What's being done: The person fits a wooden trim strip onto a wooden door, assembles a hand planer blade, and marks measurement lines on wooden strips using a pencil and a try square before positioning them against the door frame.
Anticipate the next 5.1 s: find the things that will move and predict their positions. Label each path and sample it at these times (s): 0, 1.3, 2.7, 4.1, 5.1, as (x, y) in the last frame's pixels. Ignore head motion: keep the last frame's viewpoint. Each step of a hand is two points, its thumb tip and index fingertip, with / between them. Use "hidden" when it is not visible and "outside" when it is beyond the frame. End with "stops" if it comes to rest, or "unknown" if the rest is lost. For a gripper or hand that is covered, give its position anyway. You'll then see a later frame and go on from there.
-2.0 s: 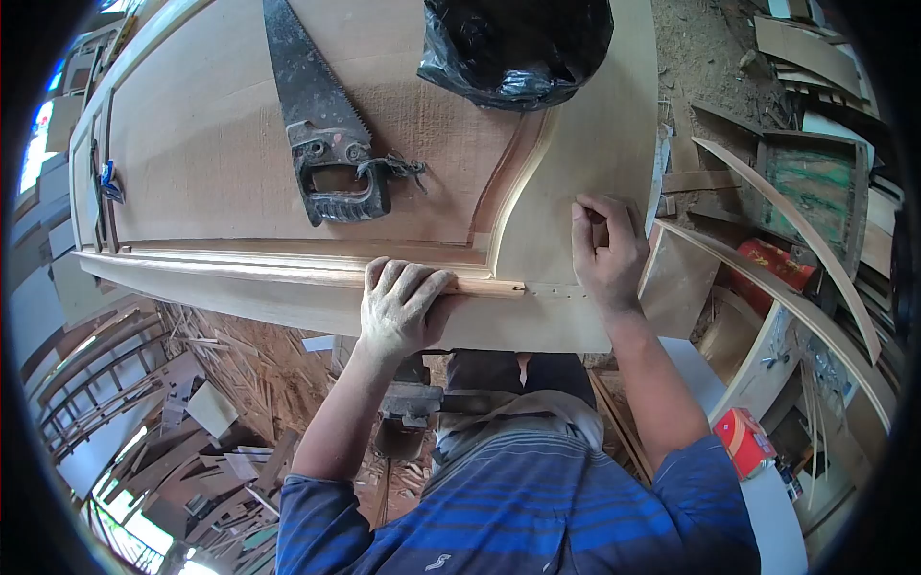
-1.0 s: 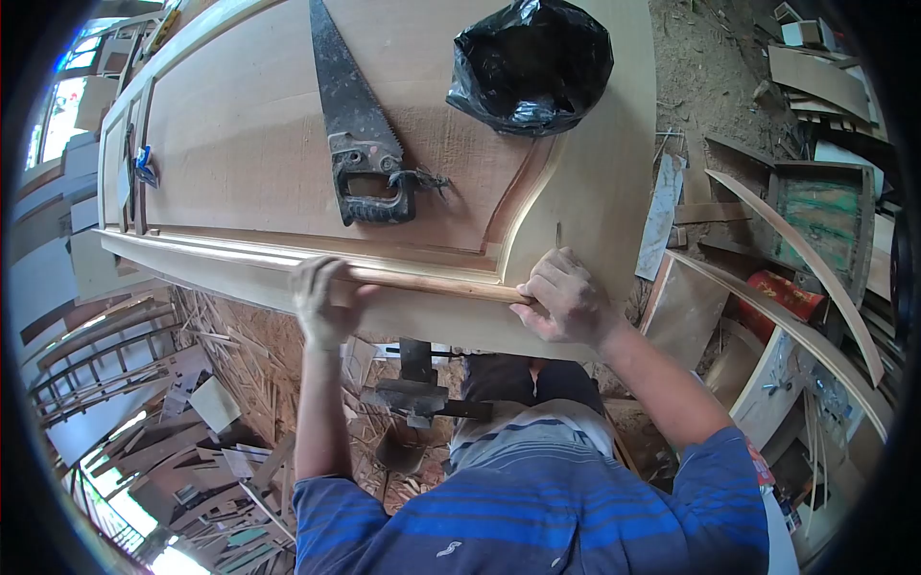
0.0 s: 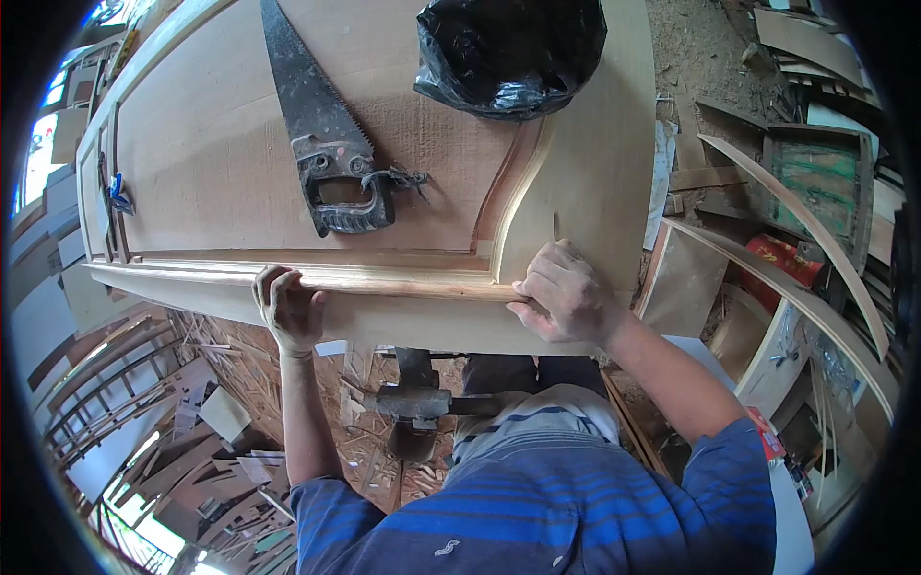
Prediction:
long wooden trim strip: (305, 280) (301, 283) (264, 297) (288, 298) (223, 317)
left hand: (325, 288)/(297, 272) (323, 290)/(297, 274) (456, 309)/(447, 291) (455, 305)/(448, 290) (454, 317)/(444, 307)
right hand: (523, 306)/(529, 295) (532, 303)/(538, 296) (535, 304)/(540, 301) (537, 296)/(544, 299) (512, 322)/(505, 312)

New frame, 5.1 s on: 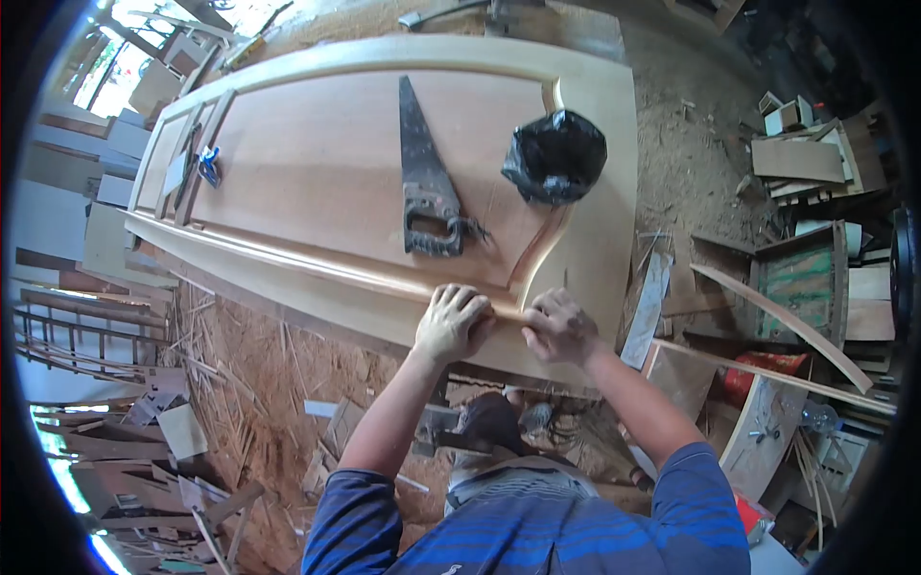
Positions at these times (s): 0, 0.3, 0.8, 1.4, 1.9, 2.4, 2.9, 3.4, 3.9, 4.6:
long wooden trim strip: (319, 266) (298, 264) (266, 265) (265, 285) (265, 294) (251, 286) (247, 241) (200, 259) (174, 235) (234, 252)
left hand: (490, 321)/(486, 309) (490, 321)/(484, 308) (484, 324)/(480, 306) (489, 390)/(458, 360) (499, 395)/(474, 362) (472, 416)/(460, 388) (299, 478)/(296, 460) (253, 439)/(251, 427) (185, 320)/(186, 314) (191, 143)/(186, 142)
right hand: (530, 332)/(528, 315) (527, 330)/(526, 320) (522, 333)/(518, 322) (524, 331)/(520, 317) (526, 333)/(526, 324) (497, 329)/(502, 317) (470, 316)/(482, 303) (313, 316)/(308, 296) (214, 250)/(214, 242) (218, 244)/(221, 233)

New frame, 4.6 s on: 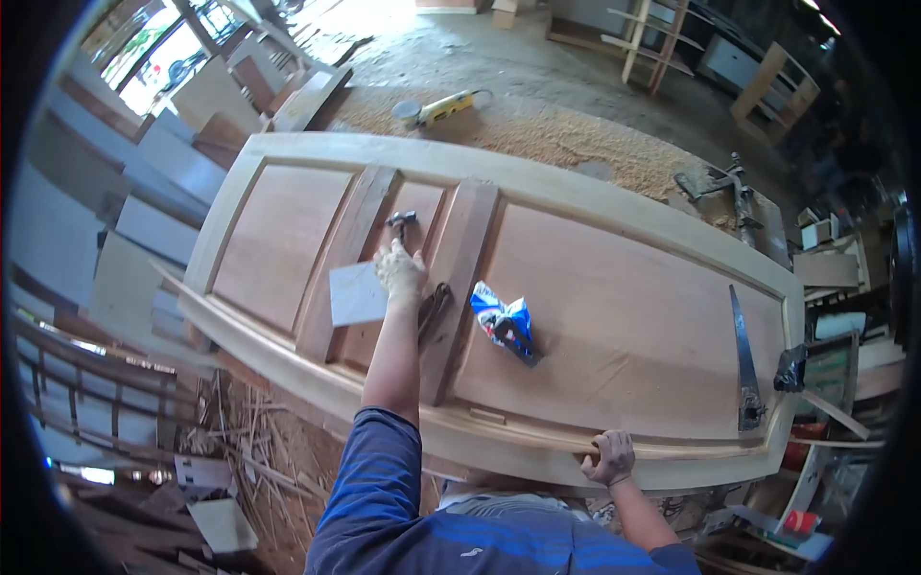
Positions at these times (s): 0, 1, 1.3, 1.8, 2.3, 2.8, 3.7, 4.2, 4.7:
long wooden trim strip: (497, 428) (524, 435) outside outside outside outside hidden hidden hidden
claw hammer: (400, 230) (555, 453) (598, 521) outside outside outside outside hidden hidden
left hand: (419, 254)/(398, 246) (554, 465)/(546, 460) (599, 531)/(588, 522) outside outside outside unknown
right hand: (588, 456)/(597, 444) (585, 463)/(595, 444) (594, 539)/(614, 520) outside outside outside unknown

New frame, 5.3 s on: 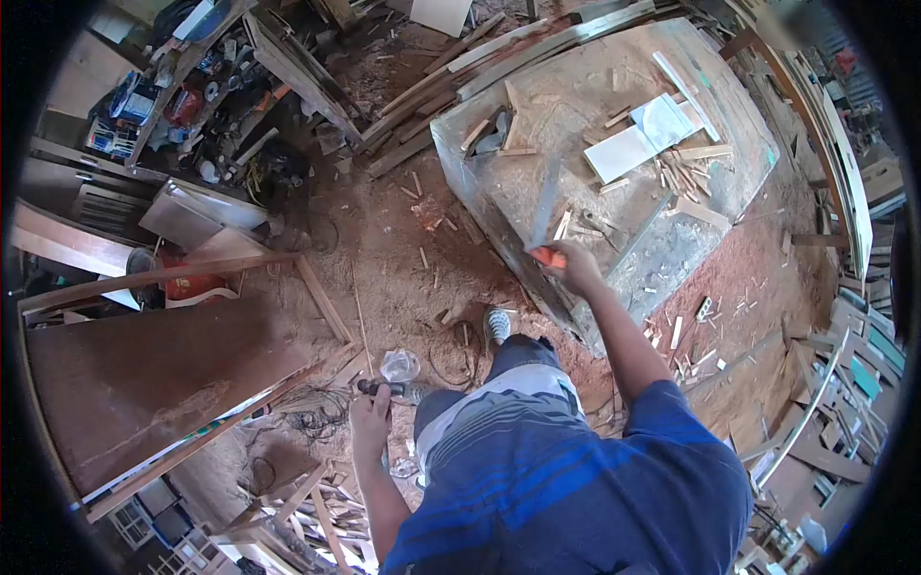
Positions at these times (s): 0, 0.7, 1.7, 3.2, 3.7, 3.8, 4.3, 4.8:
claw hammer: (380, 392) (317, 409) (165, 247) hidden hidden hidden hidden (159, 74)
try square with orange handle: (544, 218) (330, 373) (178, 236) (142, 108) (142, 103) (145, 103) (150, 92) (166, 67)
roll of masking tape: hidden hidden hidden (136, 107) (122, 90) (123, 97) (126, 106) (126, 106)
left hand: (384, 383)/(389, 408) (334, 401)/(327, 393) (168, 247)/(172, 247) (138, 114)/(149, 111) (138, 108)/(152, 105) (140, 106)/(155, 106) (145, 97)/(156, 94) (158, 74)/(166, 71)
right hand: (546, 271)/(548, 247) (366, 422)/(347, 400) (185, 229)/(201, 210) (131, 91)/(133, 93) (117, 74)/(118, 78) (118, 78)/(119, 81) (152, 33)/(148, 24) outside

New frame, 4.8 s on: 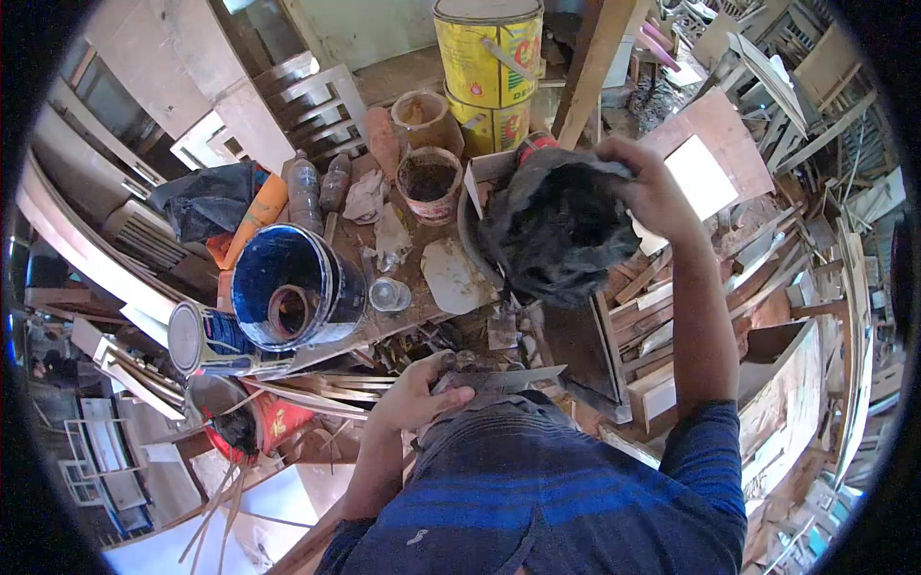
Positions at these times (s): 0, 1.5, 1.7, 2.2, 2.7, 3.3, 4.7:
claw hammer: (452, 365) hidden hidden (440, 437) (449, 558) (461, 561) (433, 524)
try square with orange handle: (492, 382) (517, 354) (518, 363) (488, 431) (476, 549) (473, 555) (437, 516)
crumpled dusty black plastic bag: (558, 226) (501, 194) (489, 191) (527, 201) stops
left hand: (472, 395)/(470, 367) (492, 361)/(482, 355) (499, 373)/(489, 365) (464, 451)/(461, 445) (466, 565)/(461, 556) (475, 563)/(470, 558) (449, 523)/(437, 518)
right hand: (605, 186)/(593, 163) (611, 211)/(604, 204) (573, 217)/(567, 210) (673, 222)/(672, 214) (605, 462)/(590, 456) (472, 381)/(475, 376) (431, 495)/(438, 501)

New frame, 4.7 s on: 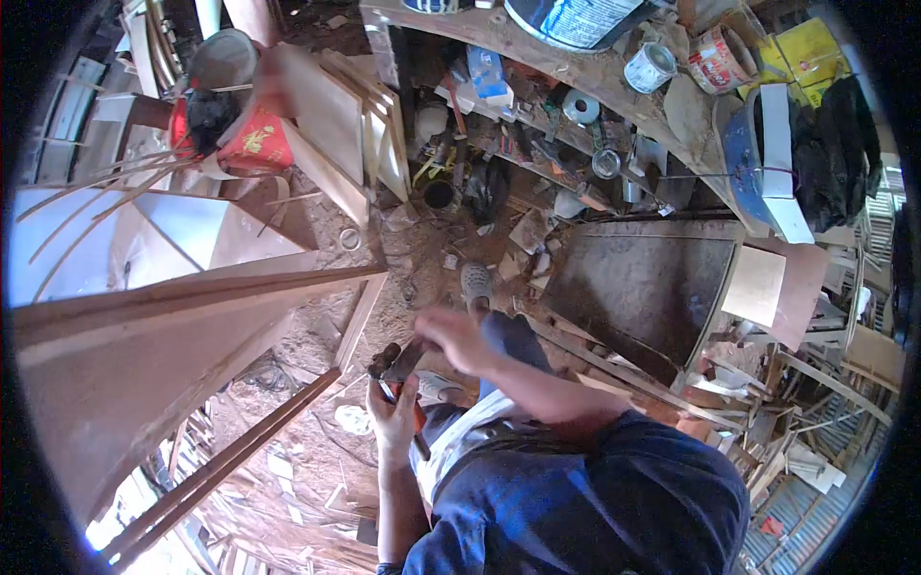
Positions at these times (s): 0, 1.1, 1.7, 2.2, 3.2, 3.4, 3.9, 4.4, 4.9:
claw hammer: (384, 367) outside outside outside (152, 534) (146, 523) (142, 514) stops
try square with orange handle: (407, 359) (321, 574) outside outside (141, 517) (135, 504) (132, 493) stops
dark pencil: hidden outside outside outside (144, 522) (144, 520) (139, 526) (138, 529) (132, 535)
small dark piece of sandpaper: hidden hidden hidden hidden (147, 518) (147, 518) (147, 518) (140, 522) (136, 534)
left hand: (413, 379)/(396, 362) outside outside outside (148, 529)/(146, 529) (143, 517)/(140, 517) (142, 516)/(137, 514) (139, 523)/(136, 520) (134, 536)/(133, 532)
right hand: (420, 324)/(416, 338) outside outside outside (142, 521)/(144, 520) (142, 519)/(143, 517) (135, 523)/(135, 521) (133, 524)/(133, 523) (128, 532)/(127, 530)

